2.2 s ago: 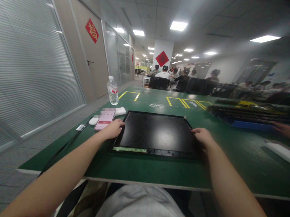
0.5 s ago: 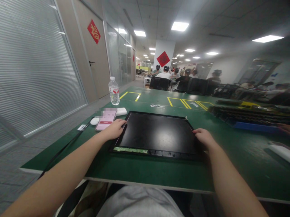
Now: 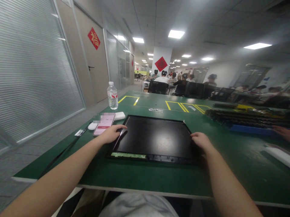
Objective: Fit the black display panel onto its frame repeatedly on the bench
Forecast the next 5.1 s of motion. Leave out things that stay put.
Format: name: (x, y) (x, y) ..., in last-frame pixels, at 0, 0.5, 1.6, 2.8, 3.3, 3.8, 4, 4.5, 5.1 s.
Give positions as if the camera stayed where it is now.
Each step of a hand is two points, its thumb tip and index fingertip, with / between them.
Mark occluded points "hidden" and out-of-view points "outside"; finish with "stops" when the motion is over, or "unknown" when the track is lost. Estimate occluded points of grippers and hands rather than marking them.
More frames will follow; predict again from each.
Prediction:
black display panel: (154, 136) (154, 131) (154, 131) (156, 121) (183, 123) (208, 124) (210, 126) stops
left hand: (120, 133)/(127, 128) (122, 127)/(124, 120) (123, 131)/(129, 125) (123, 118)/(124, 116) (125, 120)/(129, 122) (129, 137)/(129, 131) stops
right hand: (194, 139)/(189, 137) (193, 139)/(189, 136) (192, 138)/(189, 137) (195, 127)/(193, 123) unknown

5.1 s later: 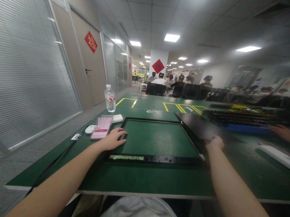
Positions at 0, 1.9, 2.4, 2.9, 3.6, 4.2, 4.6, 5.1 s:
black display panel: (206, 126) hidden (191, 119) (166, 125) (146, 124) (150, 122) (157, 122) (156, 126)
left hand: (127, 140)/(128, 135) (129, 139)/(127, 129) (128, 129)/(129, 124) (121, 123)/(125, 120) (113, 121)/(115, 117) (118, 124)/(120, 112) (125, 129)/(125, 117) (127, 132)/(125, 121)

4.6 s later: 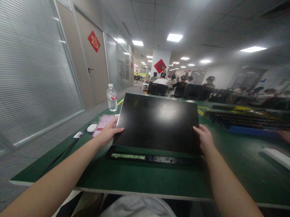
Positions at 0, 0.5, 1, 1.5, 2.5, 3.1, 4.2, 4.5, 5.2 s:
black display panel: (158, 122) (157, 126) (157, 127) (157, 127) (158, 130) stops
left hand: (126, 129)/(126, 116) (128, 131)/(127, 121) (129, 133)/(127, 123) (129, 132)/(127, 122) (129, 135)/(127, 126) stops

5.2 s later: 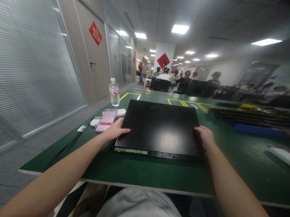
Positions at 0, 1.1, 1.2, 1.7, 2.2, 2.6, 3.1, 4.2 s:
black display panel: (160, 126) (156, 126) (155, 126) (153, 126) (155, 128) (156, 128) stops
left hand: (131, 130)/(130, 120) (131, 127)/(129, 118) (131, 126)/(129, 118) (127, 124)/(127, 120) (130, 125)/(129, 119) (130, 126)/(130, 119) stops

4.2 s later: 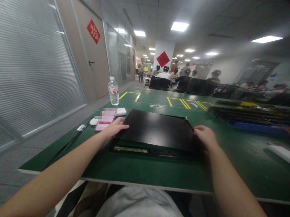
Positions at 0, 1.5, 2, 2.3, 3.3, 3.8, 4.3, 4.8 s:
left hand: (130, 127)/(128, 120) (130, 126)/(128, 120) (130, 126)/(131, 119) (130, 126)/(131, 119) (131, 124)/(131, 119) (129, 128)/(130, 127) stops
right hand: (195, 131)/(194, 130) (198, 131)/(195, 130) (196, 137)/(191, 133) stops

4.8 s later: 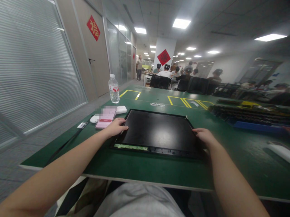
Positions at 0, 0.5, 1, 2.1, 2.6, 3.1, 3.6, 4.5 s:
left hand: (129, 127)/(129, 125) (129, 135)/(131, 124) (125, 143)/(134, 130) (129, 133)/(133, 126) (123, 126)/(127, 124) (122, 126)/(126, 123) (123, 127)/(128, 125) (127, 143)/(137, 129)

